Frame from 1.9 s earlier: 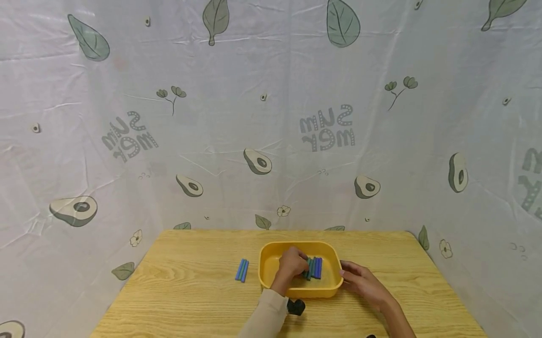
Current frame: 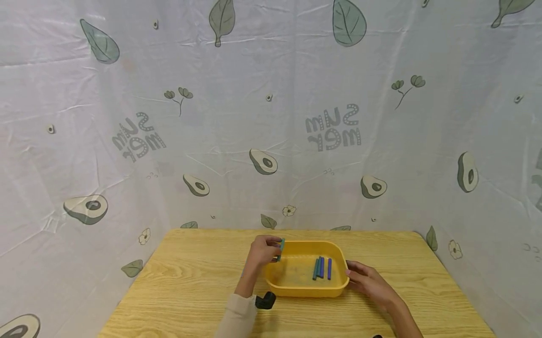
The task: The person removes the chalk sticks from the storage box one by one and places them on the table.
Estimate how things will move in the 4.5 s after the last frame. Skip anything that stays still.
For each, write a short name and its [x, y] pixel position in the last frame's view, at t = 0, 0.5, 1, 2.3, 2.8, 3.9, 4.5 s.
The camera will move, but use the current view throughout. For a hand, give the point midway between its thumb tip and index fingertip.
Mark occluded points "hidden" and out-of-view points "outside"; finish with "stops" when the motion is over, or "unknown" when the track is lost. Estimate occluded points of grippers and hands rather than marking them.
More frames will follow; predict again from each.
light teal chalk stick: [280, 251] [265, 249] [251, 251] [242, 266] stops
left hand: [287, 246] [271, 245] [256, 250] [247, 262] [247, 263] [259, 249] [277, 243]

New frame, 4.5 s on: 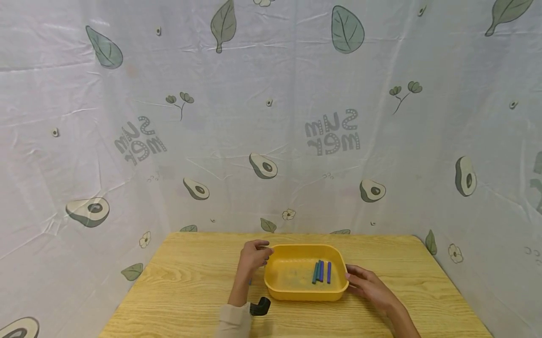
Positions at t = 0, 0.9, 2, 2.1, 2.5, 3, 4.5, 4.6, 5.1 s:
green chalk stick: [315, 273] [315, 273] [315, 273] [315, 273] [315, 273] [315, 272] [303, 261] [302, 261] [294, 258]
left hand: [277, 247] [302, 251] [322, 265] [322, 265] [324, 268] [323, 270] [310, 258] [309, 257] [301, 254]

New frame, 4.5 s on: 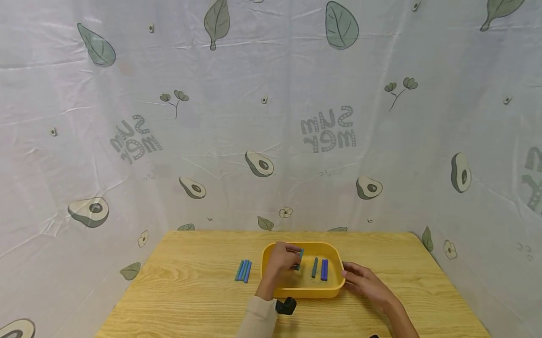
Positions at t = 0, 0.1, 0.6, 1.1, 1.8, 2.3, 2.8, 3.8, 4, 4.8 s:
green chalk stick: [300, 259] [298, 259] [290, 256] [276, 251] [255, 254] [240, 261] [235, 266] stops
left hand: [307, 256] [305, 254] [297, 251] [281, 247] [260, 251] [246, 258] [240, 263] [240, 266] [240, 266] [253, 248]

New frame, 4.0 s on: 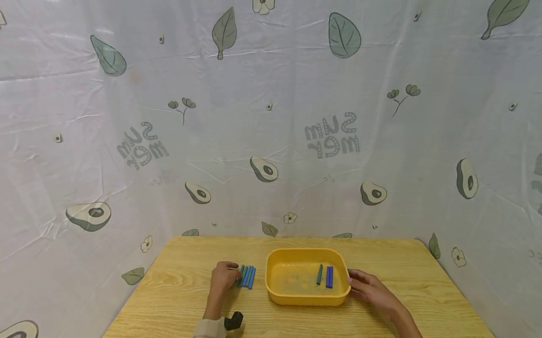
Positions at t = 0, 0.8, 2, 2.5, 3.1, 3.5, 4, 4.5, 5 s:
left hand: [244, 271] [258, 253] [298, 251] [308, 254] [320, 260] [326, 263] [328, 267] stops

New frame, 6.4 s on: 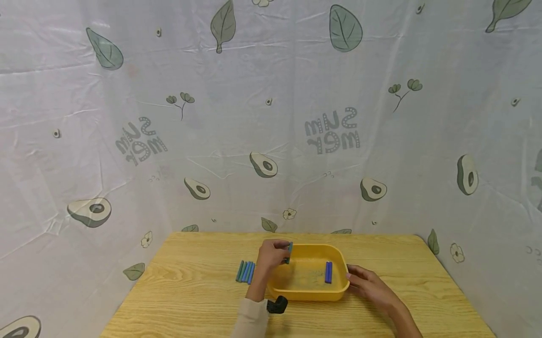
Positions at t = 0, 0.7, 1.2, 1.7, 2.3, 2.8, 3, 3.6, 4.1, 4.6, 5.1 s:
dark teal chalk stick: [289, 253] [267, 251] [249, 254] [241, 260] [238, 268] stops
left hand: [296, 248] [273, 248] [255, 252] [246, 257] [242, 264] [242, 265] [241, 265] [250, 254] [268, 245] [292, 243] [310, 249]

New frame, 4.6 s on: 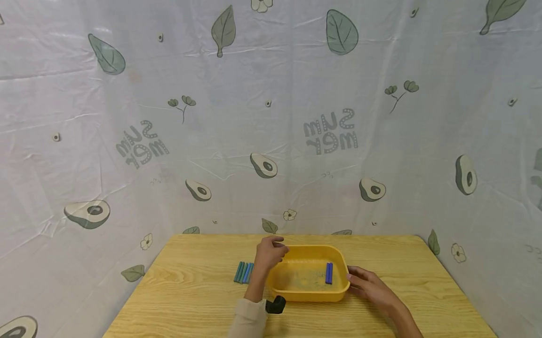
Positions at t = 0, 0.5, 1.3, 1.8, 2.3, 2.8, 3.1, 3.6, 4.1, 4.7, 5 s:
dark blue chalk stick: [328, 273] [328, 273] [328, 273] [328, 272] [328, 273] [324, 270] [318, 266] [306, 261] [292, 257] [271, 254] [261, 255]
left hand: [292, 244] [310, 250] [333, 261] [334, 267] [333, 268] [329, 266] [325, 261] [313, 256] [299, 251] [277, 249] [266, 251]

